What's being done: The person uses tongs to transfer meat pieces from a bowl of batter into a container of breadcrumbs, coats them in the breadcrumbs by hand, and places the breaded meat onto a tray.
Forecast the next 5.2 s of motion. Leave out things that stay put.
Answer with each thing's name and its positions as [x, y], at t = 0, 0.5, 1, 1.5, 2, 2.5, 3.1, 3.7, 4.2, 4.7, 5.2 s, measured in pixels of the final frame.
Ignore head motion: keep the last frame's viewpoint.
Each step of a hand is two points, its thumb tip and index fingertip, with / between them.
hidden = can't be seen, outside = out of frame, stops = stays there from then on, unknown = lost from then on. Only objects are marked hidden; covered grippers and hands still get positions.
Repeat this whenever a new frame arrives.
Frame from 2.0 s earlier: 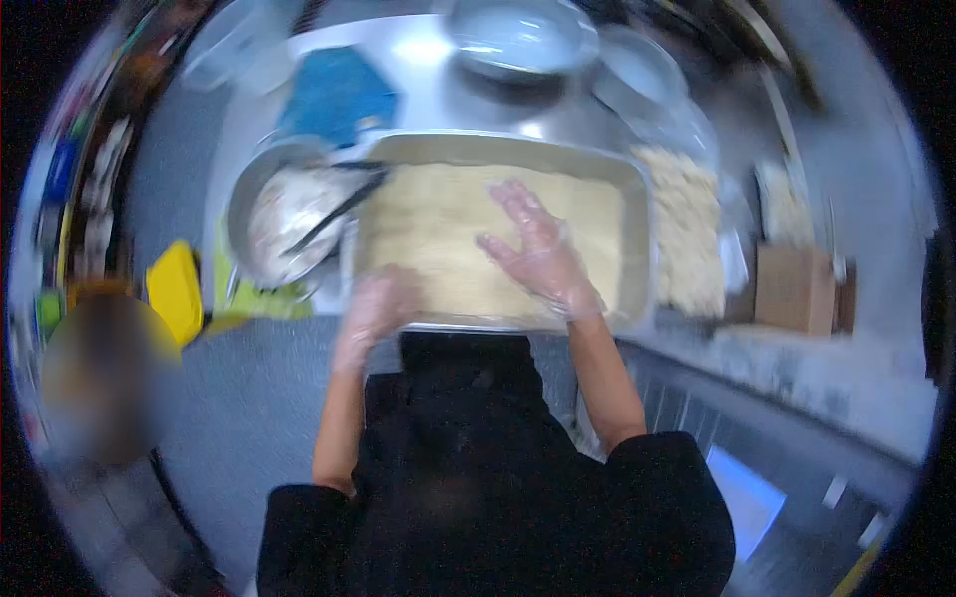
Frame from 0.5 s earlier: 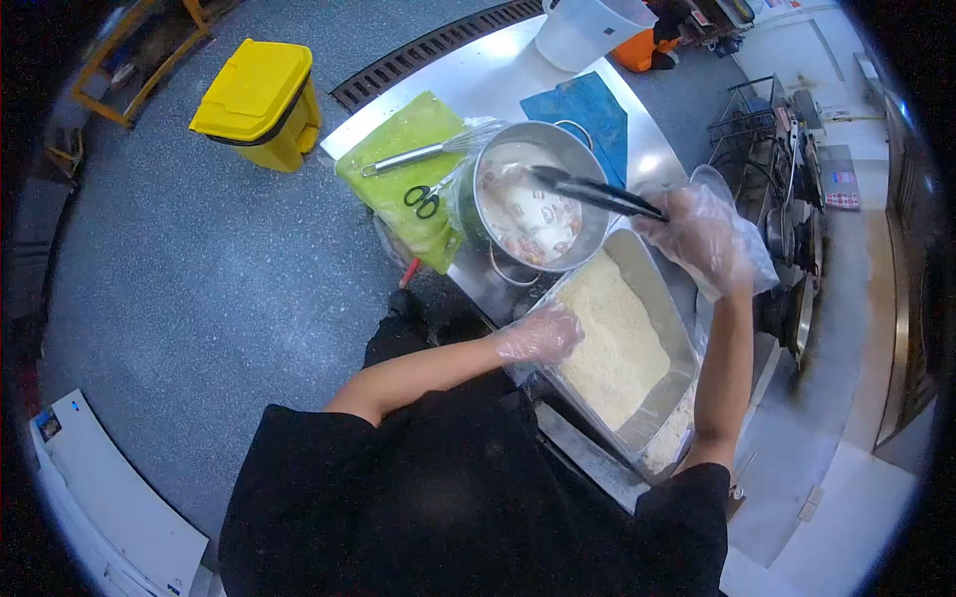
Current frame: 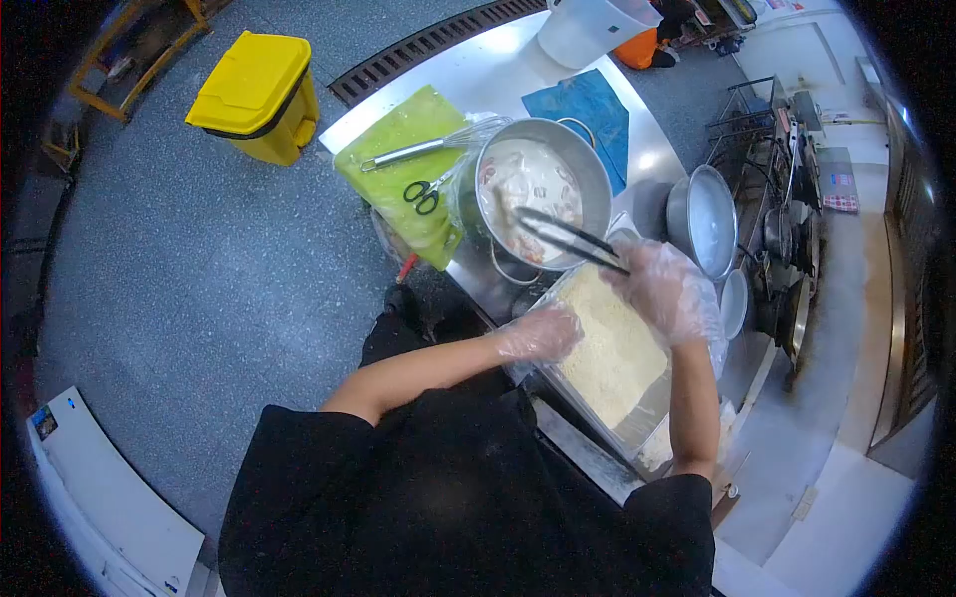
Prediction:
black tongs: [575, 242] [550, 198] [583, 240] [573, 249] [646, 193] [620, 278] [626, 384] [564, 238] [609, 207] [586, 197] [637, 190]
piece of meat: hidden hidden [514, 209] [516, 244] [580, 163] [515, 244] [581, 343] stops
piece of meat: hidden hidden hidden hidden hidden hidden hidden hidden hidden [533, 212] [583, 153]
left hand: [564, 347]/[563, 341] [565, 347]/[563, 339] [564, 345]/[563, 339] [566, 346]/[564, 339] [564, 348]/[561, 342] [571, 352]/[564, 341] [543, 361]/[540, 348] stops
right hand: [612, 277]/[623, 252] [589, 189]/[593, 173] [626, 279]/[629, 235] [618, 267]/[625, 244] [672, 229]/[683, 211] [665, 315]/[670, 286] [654, 418]/[668, 395] [609, 233]/[617, 225] [664, 231]/[669, 218] [629, 214]/[630, 194] [670, 227]/[689, 217]

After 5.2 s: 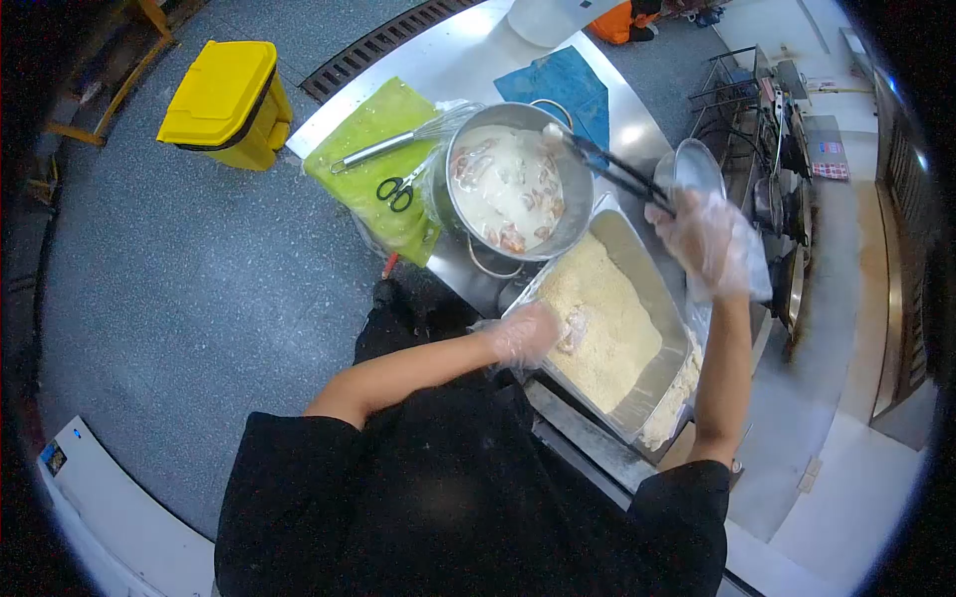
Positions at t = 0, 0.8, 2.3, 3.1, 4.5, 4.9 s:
black tongs: [618, 172] [699, 361] [565, 228] stops
piece of meat: [556, 139] [633, 282] [594, 350] hidden hidden hidden
left hand: [531, 352]/[532, 340] [529, 348]/[532, 337] [614, 270]/[605, 242] [591, 326]/[584, 286] [621, 293]/[629, 274] [599, 323]/[604, 293]
right hand: [656, 211]/[677, 198] [723, 408]/[742, 382] [645, 334]/[653, 330] [605, 344]/[615, 330] [631, 316]/[648, 304] [603, 320]/[616, 305]

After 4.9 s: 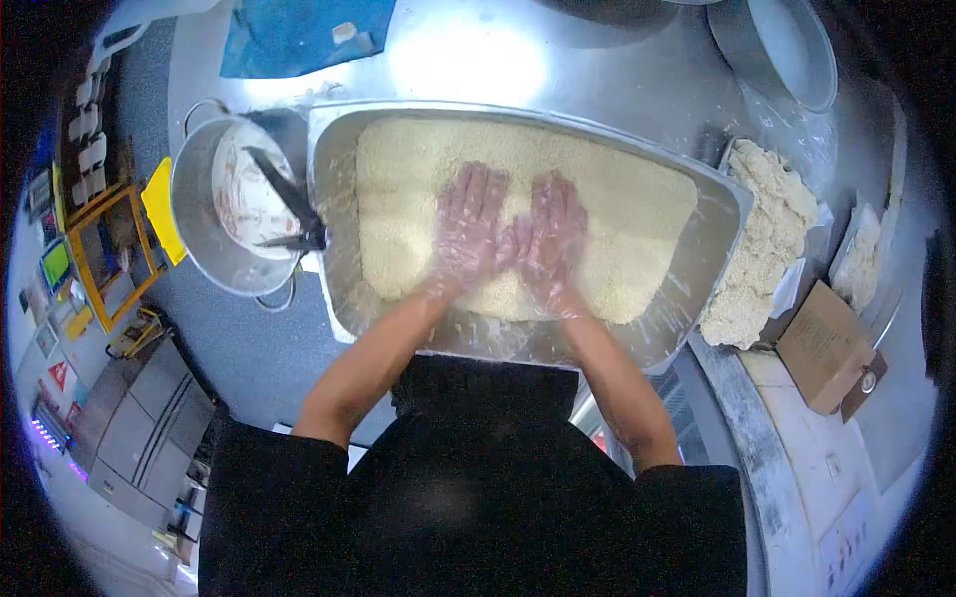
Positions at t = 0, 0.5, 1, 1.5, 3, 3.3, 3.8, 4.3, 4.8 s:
piece of meat: hidden hidden [494, 221] [486, 198] hidden hidden hidden hidden hidden
piece of meat: hidden hidden [571, 246] [553, 217] hidden hidden hidden [561, 286] [584, 268]
left hand: [512, 228]/[498, 176] [525, 241]/[502, 181] [482, 263]/[495, 224] [441, 284]/[430, 254] [519, 223]/[507, 184] [515, 213]/[503, 168] [489, 215]/[493, 190] [468, 289]/[471, 251] [559, 260]/[558, 236]
right hand: [521, 218]/[541, 178] [522, 229]/[541, 185] [580, 275]/[573, 244] [572, 307]/[593, 264] [519, 223]/[537, 190] [517, 217]/[537, 179] [532, 220]/[548, 182] [559, 312]/[576, 271] [597, 329]/[655, 271]

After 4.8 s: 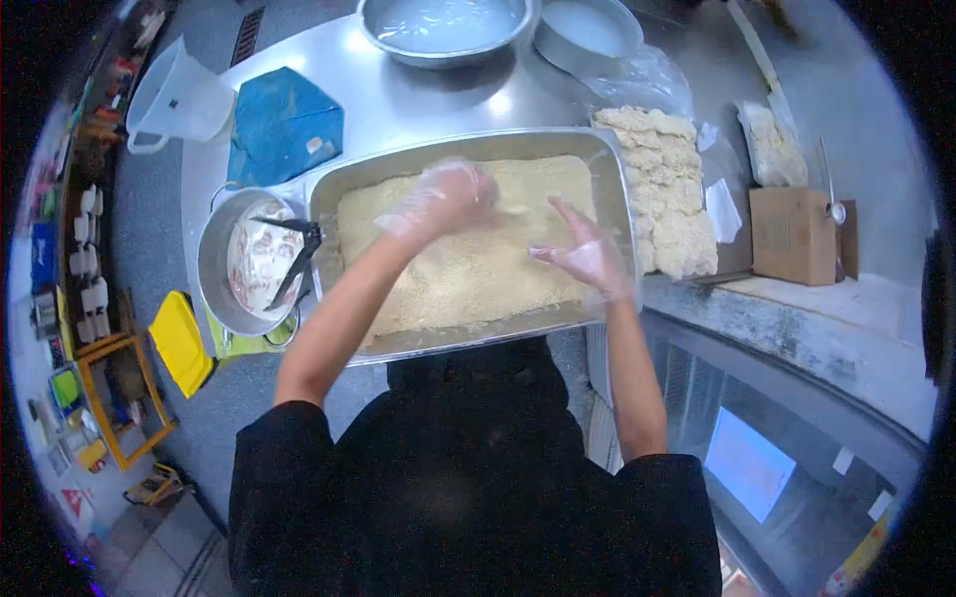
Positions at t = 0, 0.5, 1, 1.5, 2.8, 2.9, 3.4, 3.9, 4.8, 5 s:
piece of meat: hidden hidden hidden hidden [463, 233] [442, 228] [663, 247] [648, 241] [660, 252] [660, 252]
piece of meat: [505, 218] [660, 254] [660, 249] [662, 248] [662, 248] [662, 248] hidden hidden hidden hidden
left hand: [482, 214]/[476, 202] [652, 239]/[645, 225] [664, 226]/[674, 216] [551, 234]/[549, 219] [426, 238]/[432, 219] [429, 219]/[428, 215] [661, 237]/[671, 229] [650, 214]/[653, 203] [395, 286]/[389, 275] [382, 306]/[377, 296]
right hand: [533, 251]/[555, 197] [670, 270]/[689, 237] [677, 264]/[674, 265] [619, 229]/[617, 216] [496, 260]/[503, 216] [506, 265]/[515, 219] [658, 271]/[674, 249] [656, 269]/[665, 265] [465, 255]/[460, 198] [322, 273]/[310, 205]

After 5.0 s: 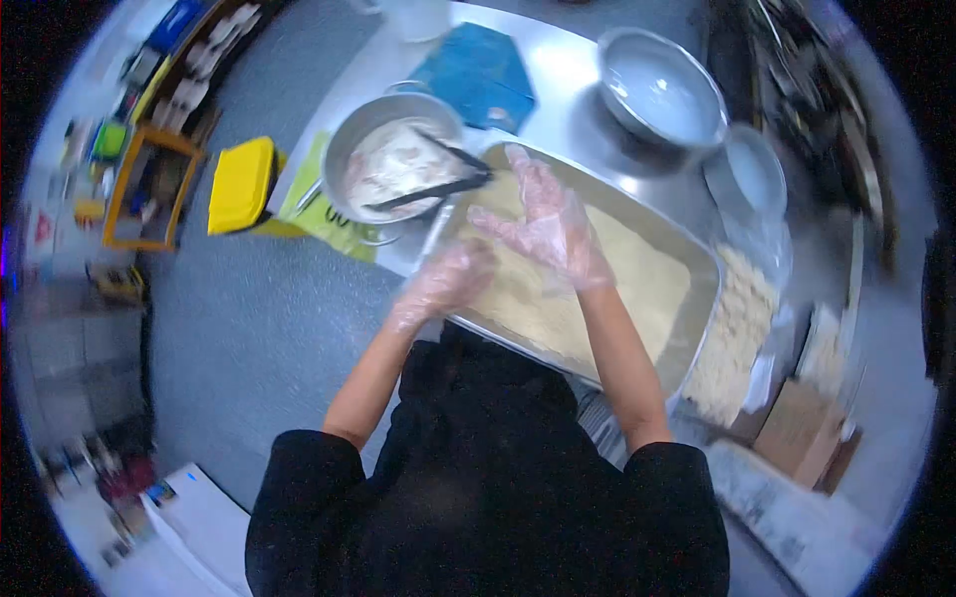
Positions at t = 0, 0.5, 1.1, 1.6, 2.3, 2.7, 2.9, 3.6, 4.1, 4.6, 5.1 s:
black tongs: [441, 173] [363, 159] [359, 133] [392, 152] [422, 177] [417, 159] [390, 155] [374, 197] [412, 112] [390, 202] [525, 302]
piece of meat: hidden hidden hidden [417, 177] [440, 200] [430, 191] [409, 192] [398, 206] [429, 115] [392, 203] [539, 265]
left hand: [487, 276]/[487, 265] [468, 287]/[464, 282] [465, 289]/[459, 288] [470, 290]/[464, 286] [467, 288]/[460, 285] [468, 290]/[462, 285] [470, 289]/[464, 285] [466, 290]/[459, 283] [458, 288]/[455, 284] [472, 301]/[465, 287] [448, 310]/[454, 304]
right hand: [487, 209]/[519, 152] [383, 172]/[405, 140] [384, 106]/[385, 96] [431, 146]/[431, 124] [454, 177]/[465, 166] [448, 156]/[456, 142] [420, 146]/[430, 134] [409, 202]/[404, 175] [449, 129]/[452, 105] [419, 230]/[432, 197] [574, 354]/[575, 318]

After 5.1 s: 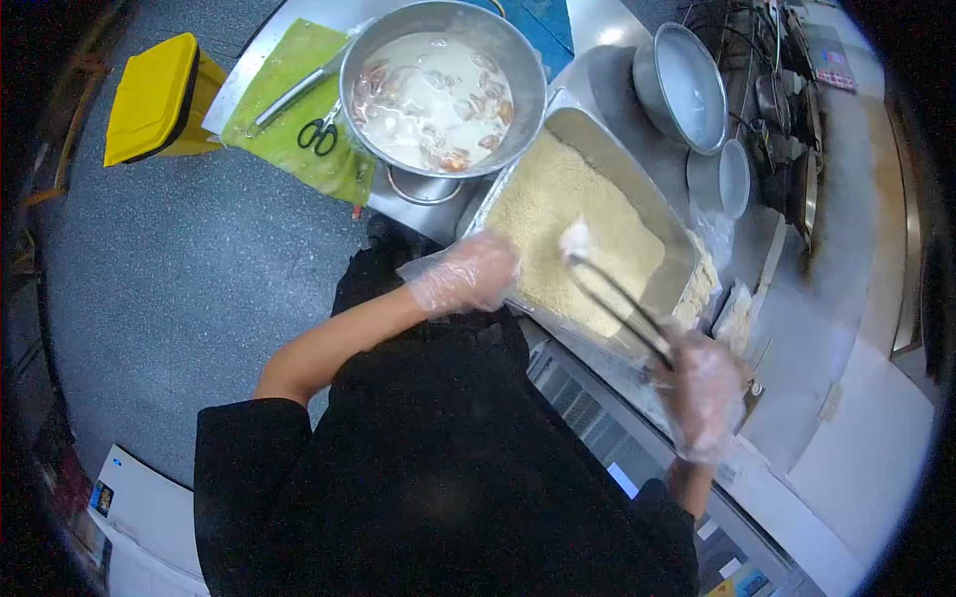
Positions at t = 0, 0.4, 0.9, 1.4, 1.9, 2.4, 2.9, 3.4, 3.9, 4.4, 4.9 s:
black tongs: [621, 306] [610, 167] [563, 99] [536, 83] [522, 73] [504, 105] [544, 89] [527, 152] [606, 77] [510, 187] [611, 110]
piece of meat: [577, 240] [555, 260] stops
piece of meat: hidden hidden hidden [428, 100] [424, 105] [408, 120] [414, 96] [393, 141] [488, 51] [389, 165] [495, 65]
right hand: [673, 363]/[680, 338] [662, 234]/[679, 189] [642, 121]/[651, 100] [598, 117]/[596, 91] [590, 93]/[583, 70] [582, 122]/[588, 101] [622, 128]/[624, 93] [610, 194]/[603, 146] [663, 121]/[674, 105] [596, 233]/[595, 192] [668, 163]/[677, 135]

